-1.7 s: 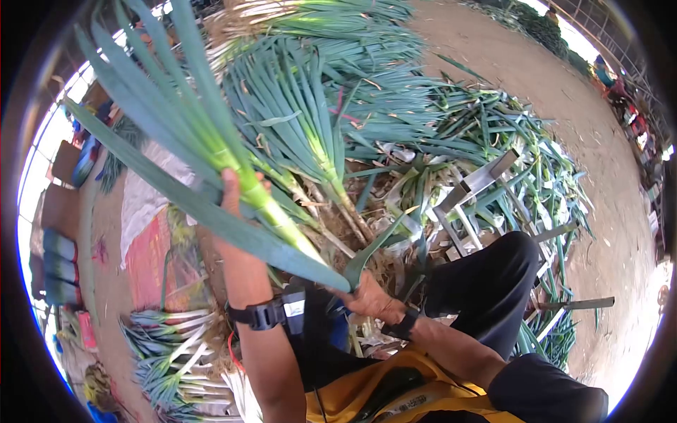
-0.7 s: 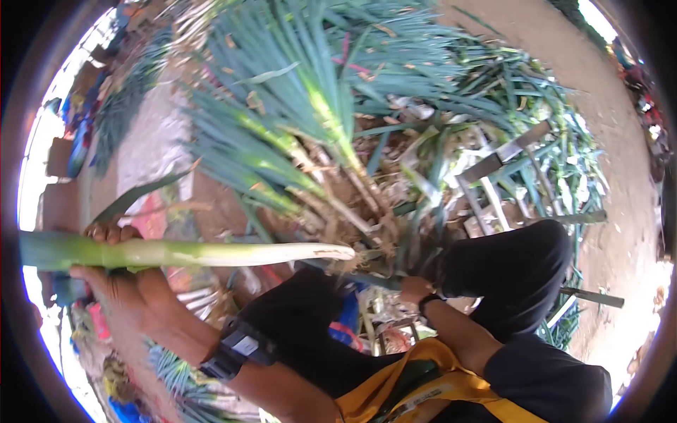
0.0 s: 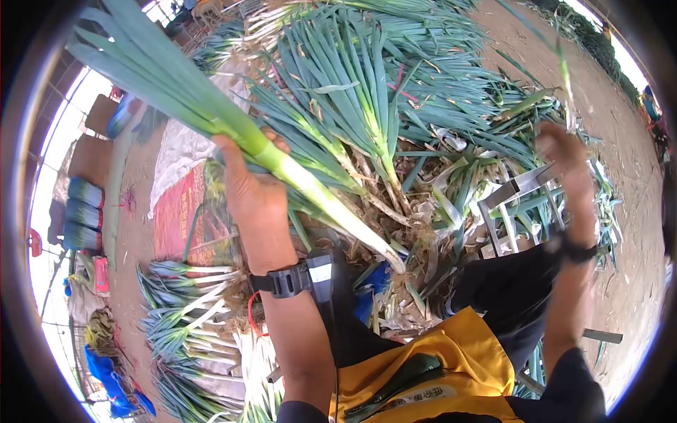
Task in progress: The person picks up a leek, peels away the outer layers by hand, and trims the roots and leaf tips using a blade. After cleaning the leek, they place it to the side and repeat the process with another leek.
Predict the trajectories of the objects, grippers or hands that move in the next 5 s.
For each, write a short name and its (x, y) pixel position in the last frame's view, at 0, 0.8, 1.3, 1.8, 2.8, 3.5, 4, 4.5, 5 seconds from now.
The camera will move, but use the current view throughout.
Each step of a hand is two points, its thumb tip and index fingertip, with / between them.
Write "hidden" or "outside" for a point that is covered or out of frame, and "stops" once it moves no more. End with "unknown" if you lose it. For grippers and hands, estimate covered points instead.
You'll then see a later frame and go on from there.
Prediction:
large leek with long white stalk: (273, 159) (323, 159) (337, 165) (319, 172) (330, 162) (277, 168) (265, 193) (248, 178) (265, 170)
broad leek sheath with green leaf: hidden hidden hidden (375, 210) (420, 200) (465, 273) (481, 361) (571, 261) (595, 124)
left hand: (214, 139)/(248, 128) (276, 123)/(294, 119) (276, 128)/(314, 122) (260, 132)/(315, 141) (284, 125)/(333, 118) (231, 134)/(263, 131) (220, 145)/(243, 144) (201, 151)/(226, 149) (214, 141)/(241, 139)
right hand: (542, 146)/(539, 126) (382, 234)/(383, 222) (400, 232)/(398, 227) (385, 230)/(379, 241) (425, 197)/(406, 200) (477, 279)/(463, 272) (478, 380)/(480, 363) (610, 250)/(614, 234) (465, 249)/(460, 199)

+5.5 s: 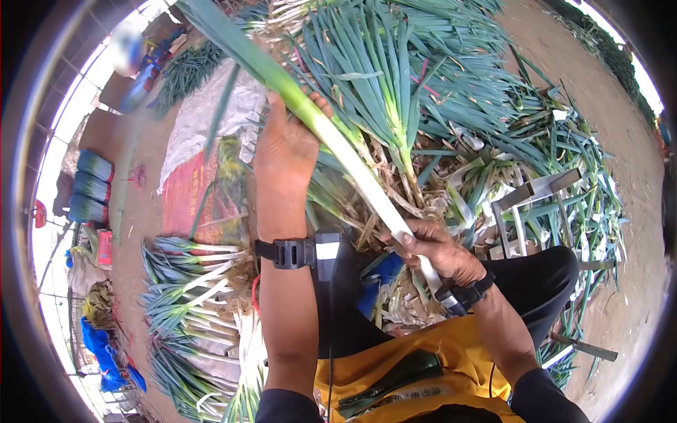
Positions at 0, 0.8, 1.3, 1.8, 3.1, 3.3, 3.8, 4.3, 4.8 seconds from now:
large leek with long white stalk: (315, 118) (314, 139) (288, 143) (289, 136) (372, 178) (372, 179) (378, 184) (390, 191) (400, 216)
bent green leek leaf: (215, 122) (177, 177) (165, 199) (162, 202) (340, 39) (352, 41) (366, 44) (401, 54) (403, 163)
left hand: (269, 96)/(296, 91) (267, 103)/(280, 101) (234, 112)/(252, 107) (241, 112)/(257, 107) (328, 103)/(342, 100) (334, 105)/(352, 102) (344, 106)/(362, 101) (367, 114)/(380, 112) (404, 146)/(403, 139)
right hand: (402, 241)/(388, 239) (406, 248)/(412, 238) (436, 296)/(441, 296) (435, 268)/(439, 240) (383, 199)/(392, 162) (367, 183)/(378, 154) (371, 186)/(384, 164) (383, 200)/(391, 176) (401, 214)/(401, 192)

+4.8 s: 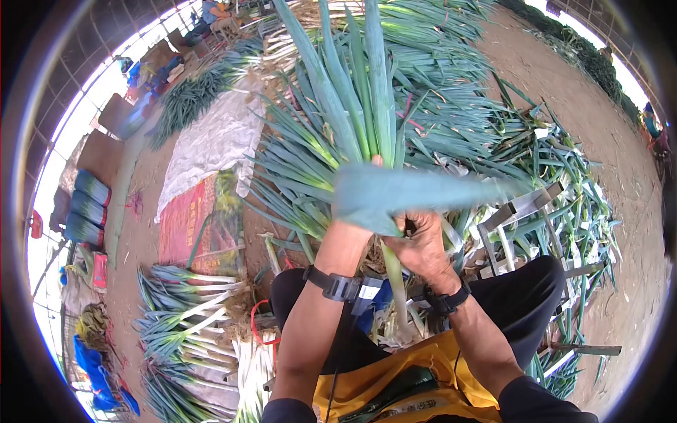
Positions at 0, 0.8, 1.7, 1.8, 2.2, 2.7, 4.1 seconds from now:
large leek with long white stalk: (387, 241) (359, 212) (389, 203) (404, 196) (390, 185) (340, 184) (265, 188)
bent green leek leaf: (386, 192) (612, 96) hidden hidden hidden hidden hidden
thin pale leek sheath: hidden hidden (407, 217) (430, 198) (425, 268) (454, 315) (606, 307)
left hand: (388, 178)/(388, 172) (347, 150)/(348, 149) (371, 152)/(380, 153) (385, 157)/(395, 151) (395, 160)/(394, 152) (323, 142)/(324, 140) (219, 161)/(230, 165)
right hand: (386, 237)/(386, 218) (619, 169)/(632, 159) (402, 229)/(400, 219) (415, 212)/(412, 199) (413, 276)/(424, 265) (472, 328)/(481, 299) (617, 295)/(626, 282)

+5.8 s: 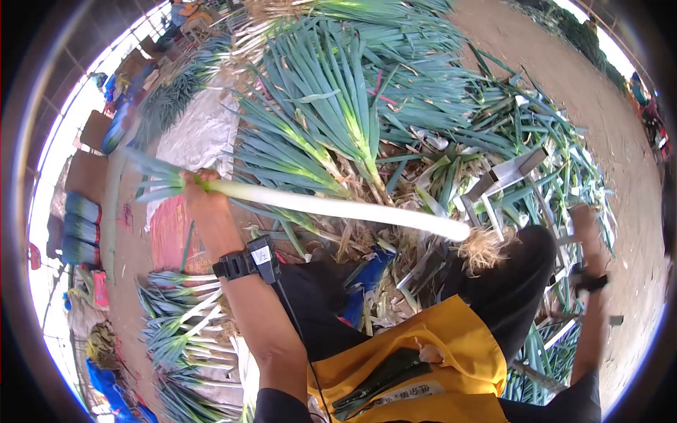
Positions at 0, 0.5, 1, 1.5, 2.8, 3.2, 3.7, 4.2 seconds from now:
large leek with long white stalk: (227, 188) (235, 184) (244, 179) (300, 155) (573, 294) (547, 307) hidden hidden
left hand: (182, 171)/(191, 173) (194, 167)/(206, 170) (205, 157)/(221, 157) (248, 141)/(288, 124) (317, 137)/(337, 146) (307, 133)/(326, 141) (247, 137)/(267, 141) (227, 152)/(246, 151)
right hand: (576, 229)/(581, 212) (542, 183)/(535, 175) (402, 268)/(414, 273) (378, 180)/(358, 182) (575, 313)/(580, 300) (540, 185)/(536, 172) (379, 220)/(384, 213) (347, 246)/(348, 244)

